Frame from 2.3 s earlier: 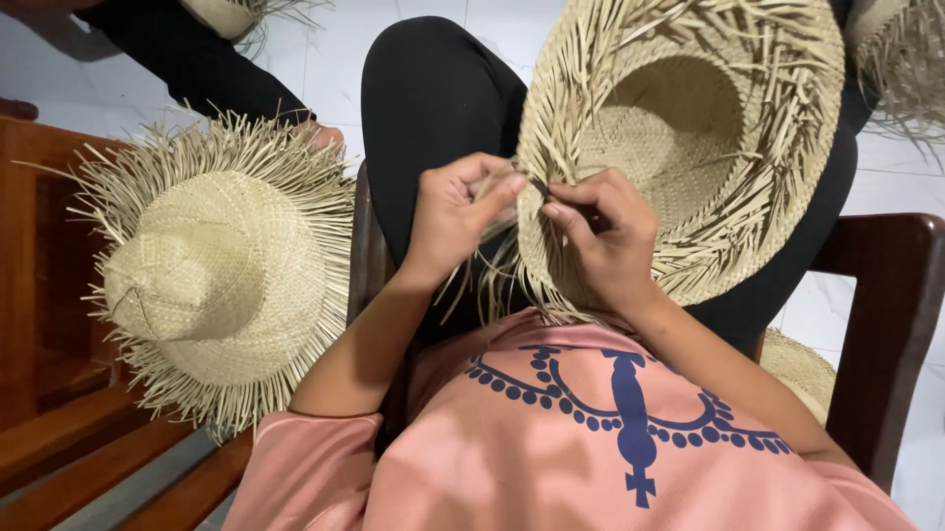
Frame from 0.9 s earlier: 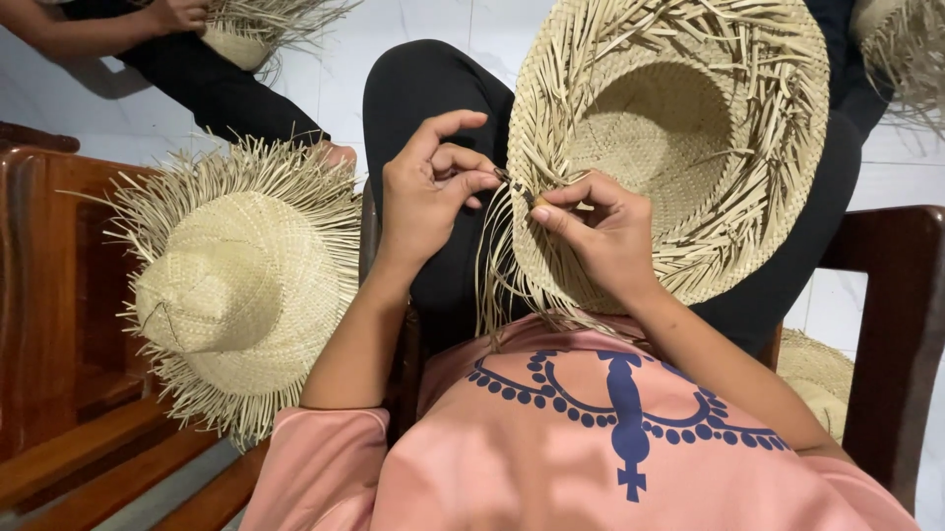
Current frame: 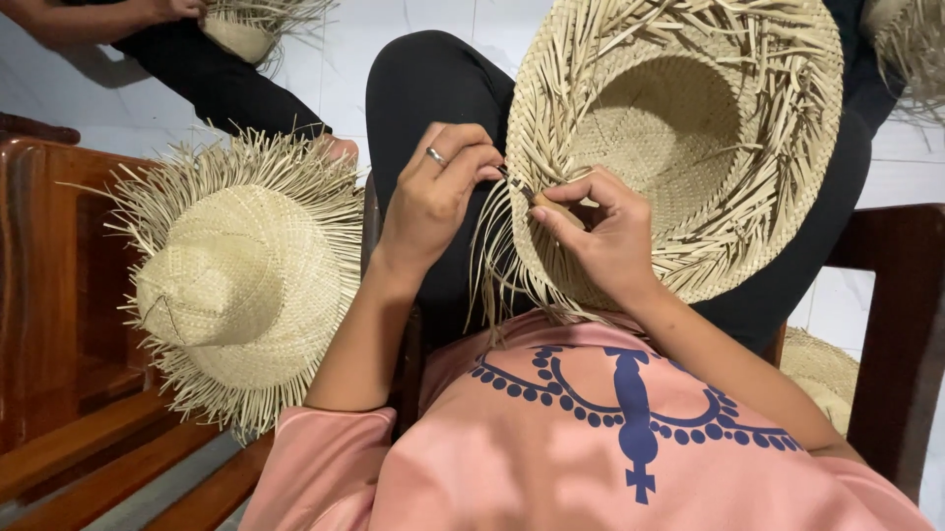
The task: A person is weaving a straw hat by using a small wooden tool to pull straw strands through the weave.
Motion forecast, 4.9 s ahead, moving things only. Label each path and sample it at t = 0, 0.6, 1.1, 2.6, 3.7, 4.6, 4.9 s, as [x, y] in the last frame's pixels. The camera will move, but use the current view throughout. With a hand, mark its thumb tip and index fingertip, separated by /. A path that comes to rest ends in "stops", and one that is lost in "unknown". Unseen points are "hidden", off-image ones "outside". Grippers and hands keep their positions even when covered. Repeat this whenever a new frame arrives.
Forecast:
wooden-handled weaving tool: [546, 205] [539, 211] [545, 228] [571, 264] [563, 234] stops
left hand: [504, 159]/[501, 161] [514, 205]/[512, 198] [495, 190]/[503, 183] [493, 188]/[496, 177] [504, 197]/[493, 178] stops
right hand: [534, 208]/[549, 188] [531, 214]/[543, 195] [533, 231]/[543, 221] [557, 258]/[573, 254] [538, 240]/[551, 217] [571, 198]/[555, 190] [571, 204]/[550, 185]

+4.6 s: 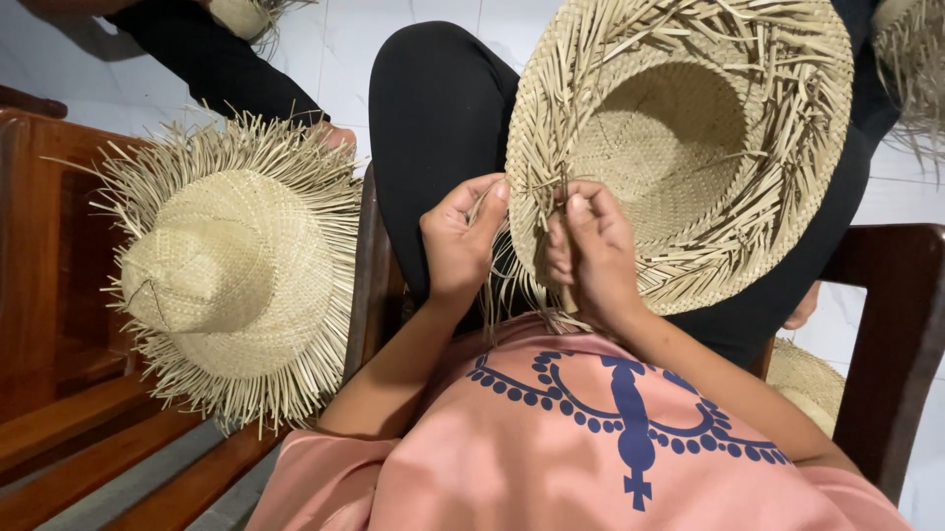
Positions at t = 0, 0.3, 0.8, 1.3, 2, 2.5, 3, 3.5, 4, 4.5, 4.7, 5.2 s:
straw hat with partly finished brim: [676, 145] [672, 148] [673, 146] [671, 148] [676, 146] [676, 146] [675, 147] [674, 149] [674, 168] stops
wooden-handled weaving tool: [564, 243] [563, 240] [577, 225] [663, 192] [612, 198] [606, 191] [599, 182] [629, 195] [659, 199] [611, 192] [605, 238] [592, 187]
left hand: [501, 189]/[504, 176] [501, 191]/[503, 178] [497, 185]/[500, 176] [499, 188]/[502, 176] [501, 189]/[505, 181] [504, 191]/[510, 181] [503, 192]/[510, 178] [501, 193]/[508, 179] [508, 161]/[513, 140] [514, 168]/[518, 144] [510, 175]/[515, 159] [511, 186]/[515, 176]
right hand: [575, 197]/[559, 189] [576, 204]/[555, 183] [568, 222]/[561, 168] [626, 140]/[632, 140] [579, 129]/[592, 141] [580, 120]/[587, 130] [587, 99]/[595, 120] [621, 99]/[613, 104] [598, 193]/[596, 208] [540, 215]/[563, 218] [589, 258]/[587, 211] [547, 191]/[555, 190]

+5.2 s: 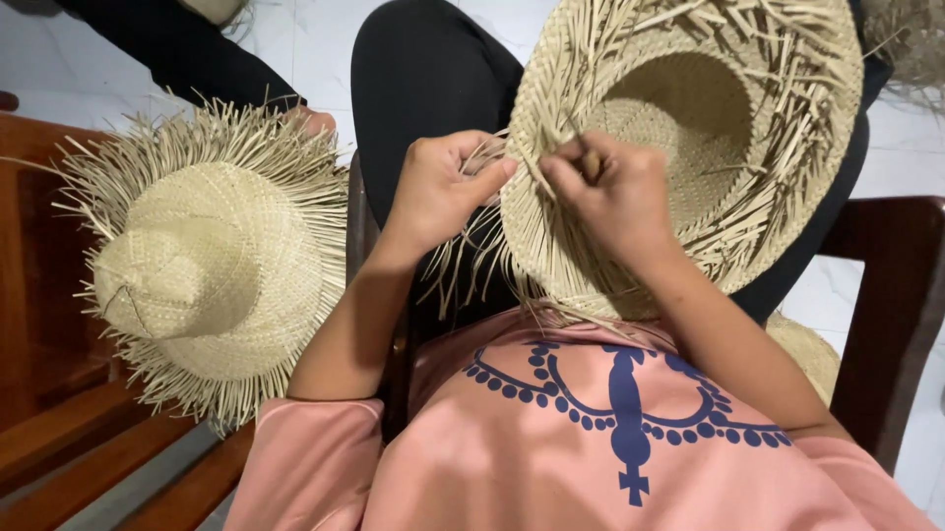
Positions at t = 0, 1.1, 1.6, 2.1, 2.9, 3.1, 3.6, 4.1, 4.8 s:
straw hat with partly finished brim: [681, 136] [672, 126] [673, 123] [673, 120] [668, 119] [673, 117] [679, 111] [687, 112] [686, 116]
wooden-handled weaving tool: [589, 164] [558, 202] [555, 202] [550, 193] [542, 189] [550, 187] [556, 175] [549, 176] [547, 179]
left hand: [504, 166]/[509, 155] [505, 158]/[513, 145] [502, 145]/[514, 142] [500, 146]/[509, 141] [494, 136]/[504, 130] [499, 140]/[509, 139] [504, 150]/[513, 147] [451, 130]/[504, 136] [499, 137]/[505, 130]
right hand: [543, 170]/[551, 168] [572, 216]/[564, 185] [560, 213]/[558, 185] [554, 204]/[549, 181] [552, 201]/[546, 170] [553, 196]/[554, 168] [559, 180]/[559, 170] stops

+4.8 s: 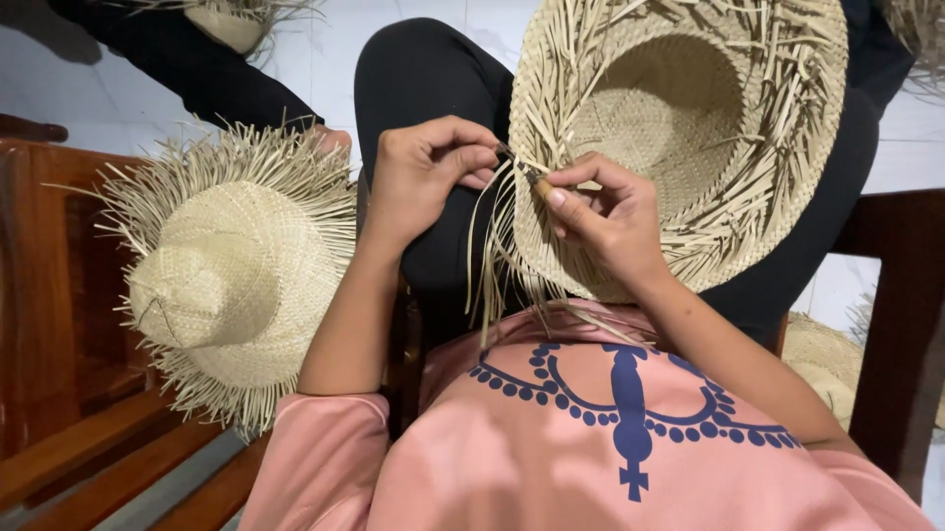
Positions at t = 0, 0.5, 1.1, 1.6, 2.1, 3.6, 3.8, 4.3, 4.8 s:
wooden-handled weaving tool: [543, 189] [544, 188] [541, 202] [532, 202] [538, 222] [660, 142] [631, 114] [621, 131] [620, 120]
left hand: [494, 150]/[499, 143] [495, 145]/[493, 132] [495, 151]/[494, 155] [503, 177]/[498, 167] [491, 171]/[500, 170] [491, 187]/[486, 172] [501, 187]/[497, 174] stops
right hand: [553, 192]/[550, 175] [548, 191]/[546, 176] [529, 211]/[541, 188] [528, 212]/[537, 189] [556, 222]/[532, 194] [625, 117]/[625, 109] [572, 104]/[579, 115] [578, 107]/[583, 112] [565, 111]/[582, 123]

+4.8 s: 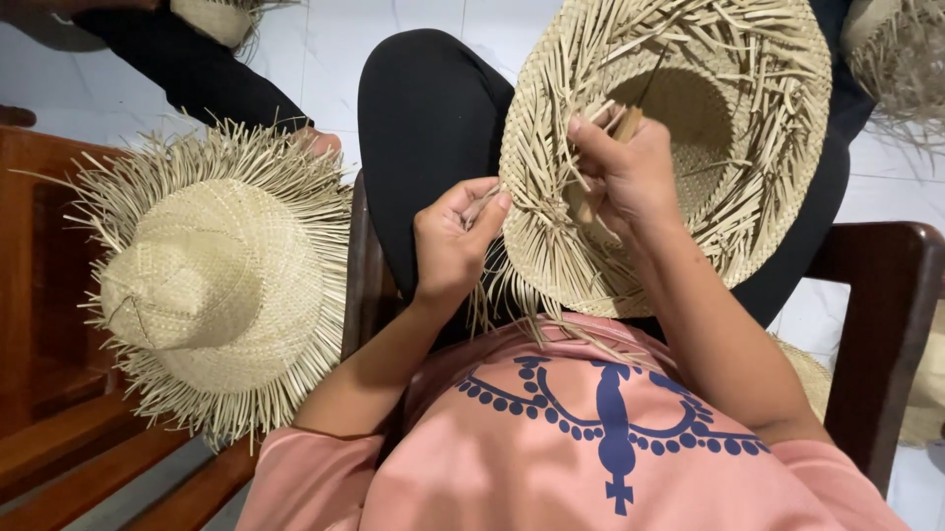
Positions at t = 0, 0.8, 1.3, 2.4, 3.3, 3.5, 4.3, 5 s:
wooden-handled weaving tool: [622, 136] [599, 179] [601, 195] [571, 236] [560, 232] [560, 231] [550, 234] [563, 225]
right hand: [570, 123]/[585, 136] [527, 209]/[566, 158] [530, 195]/[579, 141] [561, 259]/[567, 228] [559, 242]/[555, 221] [560, 241]/[557, 220] [552, 244]/[554, 213] [549, 235]/[553, 214]

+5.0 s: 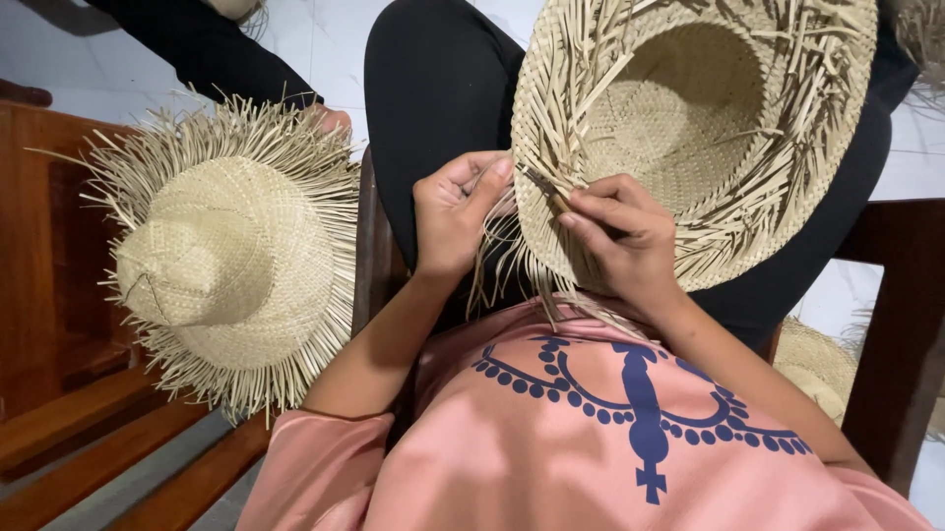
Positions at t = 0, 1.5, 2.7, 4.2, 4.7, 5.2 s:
wooden-handled weaving tool: [573, 205] [552, 177] [548, 184] [562, 224] [589, 256] [606, 269]
left hand: [497, 166]/[504, 156] [491, 161]/[493, 149] [495, 136]/[515, 131] [508, 165]/[503, 158] stops
right hand: [559, 216]/[563, 194] [554, 192]/[557, 169] [555, 197]/[559, 174] [571, 229]/[554, 201] [604, 256]/[583, 234] [623, 274]/[602, 252]

